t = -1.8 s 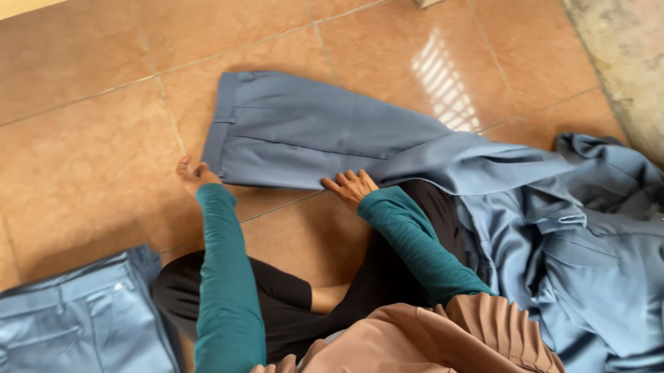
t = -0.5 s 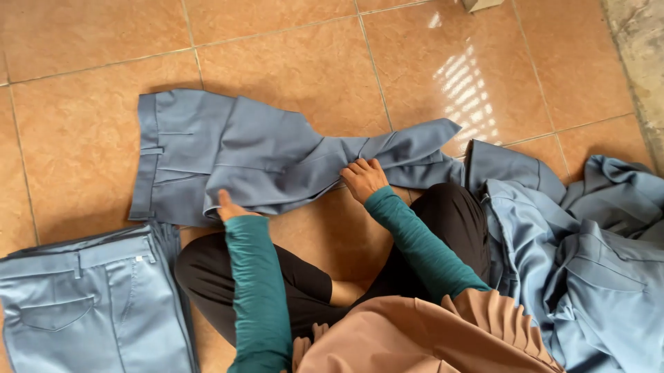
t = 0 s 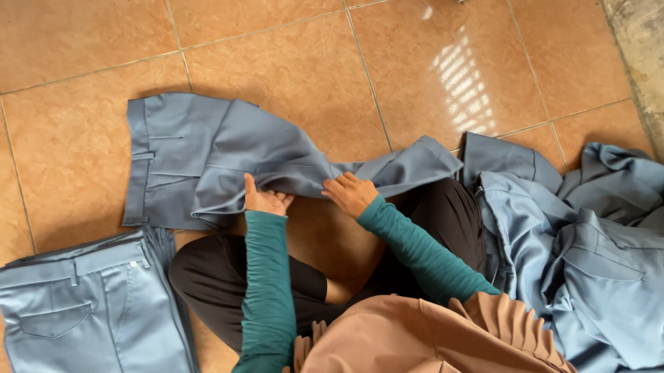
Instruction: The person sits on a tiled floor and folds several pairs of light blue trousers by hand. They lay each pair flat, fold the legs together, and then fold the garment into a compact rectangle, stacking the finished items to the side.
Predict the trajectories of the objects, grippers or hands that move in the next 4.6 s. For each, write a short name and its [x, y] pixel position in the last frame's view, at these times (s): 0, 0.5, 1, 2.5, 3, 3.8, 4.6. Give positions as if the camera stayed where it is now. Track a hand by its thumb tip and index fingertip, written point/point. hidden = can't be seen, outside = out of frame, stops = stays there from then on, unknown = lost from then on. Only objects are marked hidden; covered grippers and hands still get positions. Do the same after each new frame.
light blue trousers: [265, 161] [242, 156] [267, 129] [251, 156] [240, 155] [242, 162] [254, 161]
left hand: [247, 170]/[263, 182] [182, 153]/[202, 143] [111, 163]/[119, 158] [281, 173]/[270, 158] [266, 193]/[225, 189] [256, 208]/[244, 216] [262, 197]/[268, 217]
right hand: [323, 192]/[327, 186] [356, 175]/[358, 168] [393, 134]/[397, 139] [364, 138]/[374, 101] [363, 164]/[376, 129] [365, 163]/[384, 157] [398, 155]/[401, 155]

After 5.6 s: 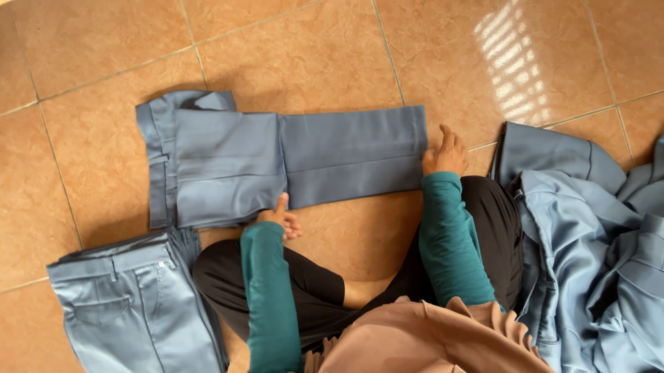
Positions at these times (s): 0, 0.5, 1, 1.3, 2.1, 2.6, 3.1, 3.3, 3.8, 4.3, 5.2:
light blue trousers: [272, 161] [273, 161] [271, 163] [276, 160] [304, 147] [291, 149] [291, 148] [284, 151] [291, 151] [291, 159] [325, 163]
left hand: [292, 194]/[300, 220] [330, 158]/[325, 137] [327, 169]/[312, 150] [327, 166]/[307, 150] [366, 134]/[370, 130] [312, 161]/[292, 141] [330, 145]/[323, 125] [327, 146]/[313, 127] [337, 181]/[319, 161] [352, 215]/[321, 178] [379, 223]/[380, 220]
right hand: [433, 153]/[442, 128] [366, 146]/[369, 123] [402, 156]/[432, 141] [410, 146]/[423, 128] [387, 118]/[401, 82] [371, 134]/[371, 122] [408, 119]/[418, 99] [407, 120]/[423, 99] [423, 135]/[438, 115] [443, 157]/[441, 154] [362, 193]/[351, 167]

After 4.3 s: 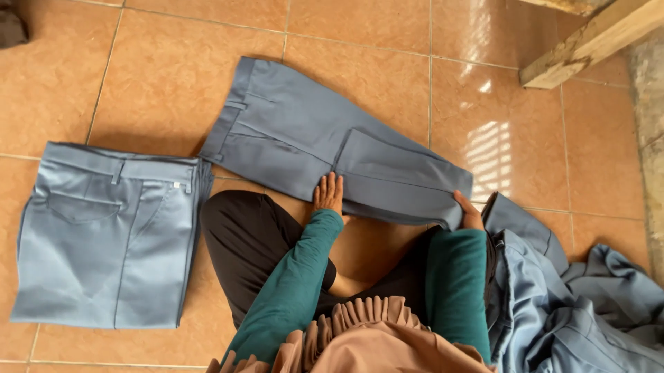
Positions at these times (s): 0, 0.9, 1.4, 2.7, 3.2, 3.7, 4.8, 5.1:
light blue trousers: [327, 150] [348, 169] [360, 166] [356, 158] [351, 157] [349, 150] [356, 171] [317, 173]
left hand: [354, 220]/[340, 178] [374, 237]/[374, 236] [310, 182]/[303, 164] [330, 190]/[321, 170] [331, 182]/[322, 164] [331, 173]/[321, 156] [328, 189]/[305, 189] [324, 169]/[294, 166]
right hand: [456, 191]/[450, 193] [371, 204]/[370, 179] [390, 198]/[389, 173] [331, 181]/[333, 160] [363, 141]/[377, 122] [392, 173]/[401, 158] [384, 224]/[389, 184] [367, 213]/[362, 203]

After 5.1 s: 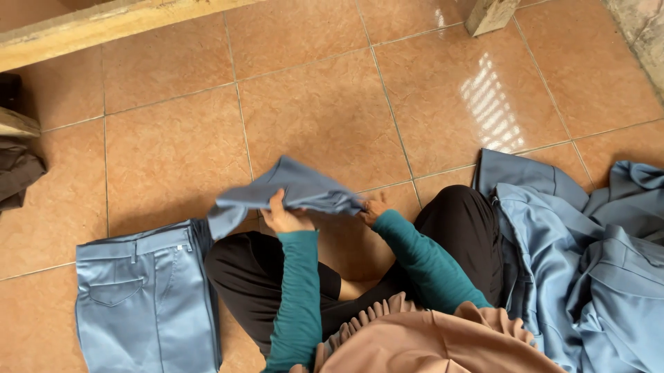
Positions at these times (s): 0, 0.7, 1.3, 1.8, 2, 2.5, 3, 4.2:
light blue trousers: [288, 192] [330, 160] [336, 197] [232, 214] [137, 272] [146, 310] [140, 310] [140, 310]
left hand: [283, 187]/[262, 193] [340, 191]/[340, 207] [330, 231]/[319, 228] [220, 264]/[212, 255] [164, 330]/[149, 330] [177, 353]/outside [171, 314]/[131, 323] [226, 229]/[194, 220]
right hand: [357, 210]/[350, 202] [362, 192]/[370, 194] [382, 169]/[395, 162] [260, 146]/[262, 126] [159, 204]/[177, 179] [183, 252]/[196, 226] [167, 262]/[150, 247] [236, 215]/[232, 192]

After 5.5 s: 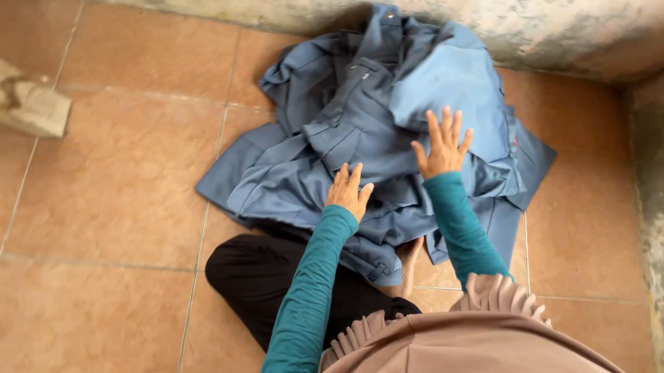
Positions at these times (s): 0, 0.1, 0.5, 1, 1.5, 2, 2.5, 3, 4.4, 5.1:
light blue trousers: [448, 98] [452, 92] [433, 103] [380, 128] [377, 119] [349, 128] [333, 130] [283, 158] [272, 165] [202, 237]
left hand: [370, 185]/[357, 163] [373, 180]/[364, 161] [358, 199]/[352, 184] [208, 193]/[196, 194] [288, 202]/[246, 172] [169, 248]/[145, 242] [208, 213]/[200, 212] [180, 263]/[174, 256] [73, 251]/[66, 242] outside
right hand: [412, 147]/[425, 115] [432, 138]/[438, 106] [353, 128]/[343, 109] [277, 199]/[257, 190] [365, 92]/[347, 68] [281, 140]/[269, 128] [209, 141]/[201, 127] [139, 227]/[141, 224] [248, 175]/[252, 169] [205, 290]/[206, 291]

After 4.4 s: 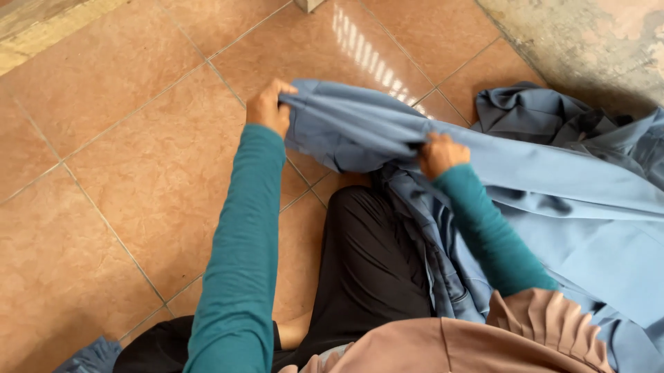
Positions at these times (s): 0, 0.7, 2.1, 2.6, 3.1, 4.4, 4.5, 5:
light blue trousers: [482, 171] [345, 166] [181, 231] [141, 251] [178, 247] [158, 240] stops
left hand: [284, 102]/[291, 92] [160, 263]/[165, 259] [67, 298]/[103, 286] outside [151, 272]/[113, 286] [249, 207]/[236, 191] [250, 199]/[240, 183] [208, 185]/[189, 167]
right hand: [423, 155]/[429, 153] [299, 204]/[298, 205] [312, 141]/[307, 147] [302, 199]/[292, 202] [324, 163]/[332, 145] [269, 185]/[255, 171] [261, 193]/[249, 177] [283, 148]/[282, 126]

